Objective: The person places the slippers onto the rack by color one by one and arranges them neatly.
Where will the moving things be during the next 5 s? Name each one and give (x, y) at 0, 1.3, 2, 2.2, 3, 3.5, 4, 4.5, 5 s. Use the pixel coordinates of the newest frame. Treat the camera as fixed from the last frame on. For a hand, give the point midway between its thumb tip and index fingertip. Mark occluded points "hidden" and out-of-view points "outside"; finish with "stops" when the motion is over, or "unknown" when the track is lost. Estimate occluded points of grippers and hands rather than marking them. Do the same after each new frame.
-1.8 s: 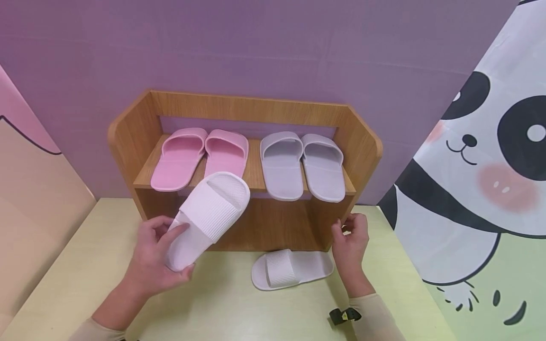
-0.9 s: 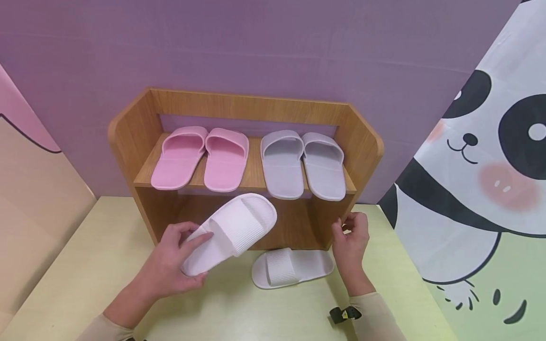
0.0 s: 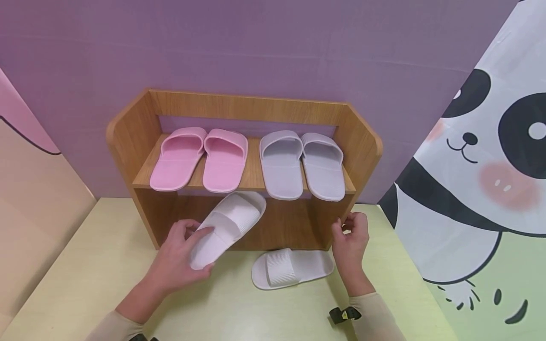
white slipper: (226, 227) (207, 216) (205, 218) (205, 219) (205, 220) (205, 222) stops
left hand: (225, 245) (216, 229) (216, 230) (216, 231) (217, 233) (216, 234) (201, 236) (178, 236) (161, 225)

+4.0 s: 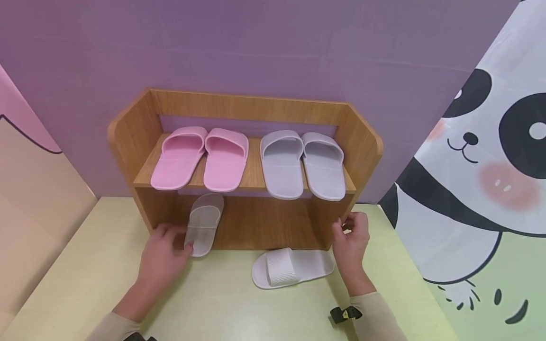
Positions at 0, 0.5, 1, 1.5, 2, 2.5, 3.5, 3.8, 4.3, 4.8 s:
left hand: (202, 235) (179, 235) (162, 224) (166, 215) stops
right hand: (351, 217) (351, 217) (350, 216) (350, 217) (351, 218) (349, 219) (314, 266) stops

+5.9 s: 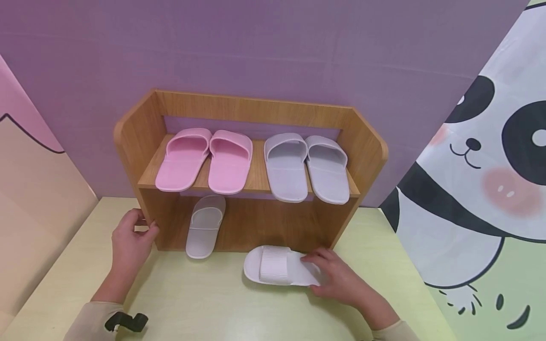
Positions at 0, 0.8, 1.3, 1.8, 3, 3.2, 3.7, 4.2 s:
white slipper: (286, 267) (276, 247) (267, 235) (258, 220) (249, 217) (247, 217) (245, 218) (243, 221)
right hand: (315, 270) (306, 257) (294, 249) (283, 235) (266, 229) (264, 228) (261, 230) (258, 233)

